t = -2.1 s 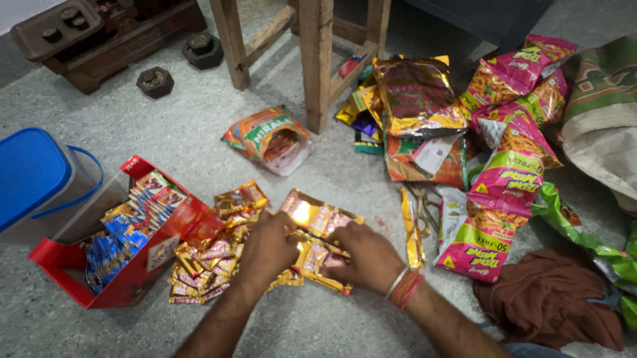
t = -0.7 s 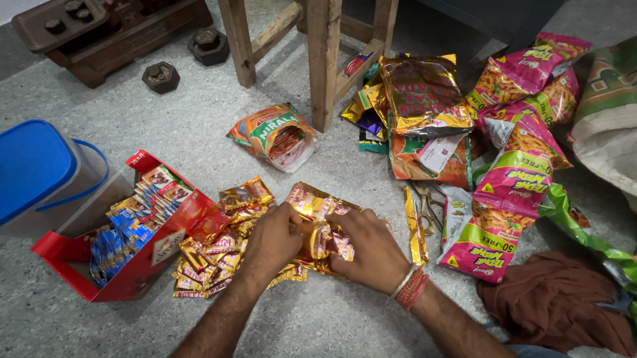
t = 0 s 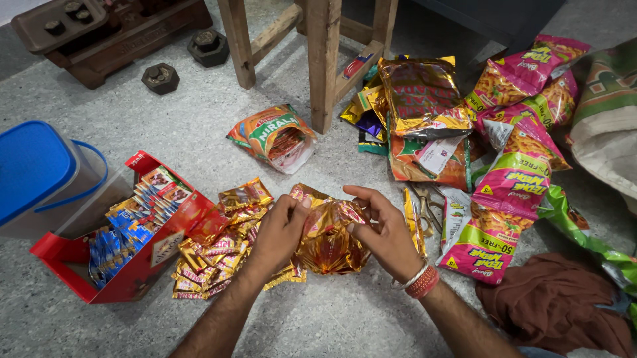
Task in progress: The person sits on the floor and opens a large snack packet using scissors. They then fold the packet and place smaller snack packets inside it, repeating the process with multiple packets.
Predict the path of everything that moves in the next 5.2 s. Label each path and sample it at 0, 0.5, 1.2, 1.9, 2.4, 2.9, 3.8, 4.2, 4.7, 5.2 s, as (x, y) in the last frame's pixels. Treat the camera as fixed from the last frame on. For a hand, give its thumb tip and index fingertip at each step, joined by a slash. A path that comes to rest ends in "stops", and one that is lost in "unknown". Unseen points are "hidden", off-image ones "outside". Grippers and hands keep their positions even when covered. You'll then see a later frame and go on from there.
large gold foil packet: (330, 232) (334, 235) (337, 248) (333, 257) stops
small gold sachet strip: hidden hidden hidden (343, 212) (332, 212) (314, 211) (303, 210) (301, 207) (301, 206) (295, 207)
left hand: (307, 203)/(298, 216) (307, 199)/(299, 216) (335, 221)/(323, 223) (307, 200)/(320, 222) (313, 204)/(302, 186) (305, 197)/(311, 192) (317, 203)/(320, 202) (316, 200)/(319, 201) (313, 200)/(313, 206) (306, 199)/(305, 199)
right hand: (354, 229)/(348, 190) (351, 238)/(336, 203) (339, 251)/(326, 236) (373, 220)/(352, 209) (347, 219)/(336, 213) (333, 234)/(325, 216) (332, 227)/(327, 232) (331, 225)/(327, 230) (323, 237)/(320, 237) (314, 236)/(314, 238)

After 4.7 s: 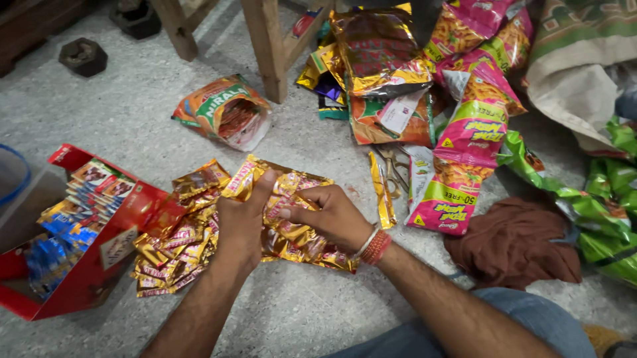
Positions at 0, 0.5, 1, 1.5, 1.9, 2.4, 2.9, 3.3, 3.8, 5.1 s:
small gold sachet strip: (254, 185) (247, 187) (235, 178) (229, 169) (208, 171) (196, 170) (178, 140) stops
small gold sachet strip: hidden hidden hidden hidden (265, 180) (268, 178) (265, 179) (244, 184) (240, 184) (245, 178)
left hand: (270, 176)/(273, 183) (263, 177)/(262, 177) (259, 176)/(255, 170) (253, 169)/(253, 165) (223, 167)/(223, 166) (207, 184)/(225, 189) (261, 173)/(267, 171) (259, 172)/(262, 173) (255, 172)/(256, 169) (269, 175)/(266, 191)
right hand: (286, 215)/(284, 215) (276, 215)/(278, 217) (268, 202)/(267, 202) (265, 199)/(273, 207) (275, 190)/(278, 198) (283, 170)/(284, 178) (283, 170)/(278, 181) (274, 194)/(285, 208) (272, 190)/(275, 205) (266, 224)/(261, 226)

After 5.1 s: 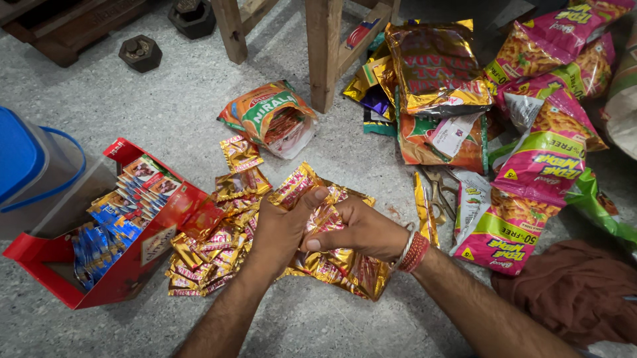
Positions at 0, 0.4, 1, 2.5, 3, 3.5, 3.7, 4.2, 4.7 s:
small gold sachet strip: (304, 196) (300, 196) (293, 193) (244, 166) stops
left hand: (322, 191)/(315, 208) (315, 184)/(310, 203) (308, 184)/(302, 209) (282, 179)/(286, 181) (307, 189)/(308, 183) (308, 187)/(308, 185) (308, 185)/(308, 196) (314, 190)/(310, 217) (319, 194)/(316, 197)
right hand: (314, 243)/(307, 244) (321, 221)/(316, 229) (322, 231)/(311, 233) (322, 208)/(315, 211) (321, 203)/(310, 215) (317, 214)/(310, 216) (314, 237)/(311, 229) (314, 240)/(308, 242) (324, 213)/(313, 212)

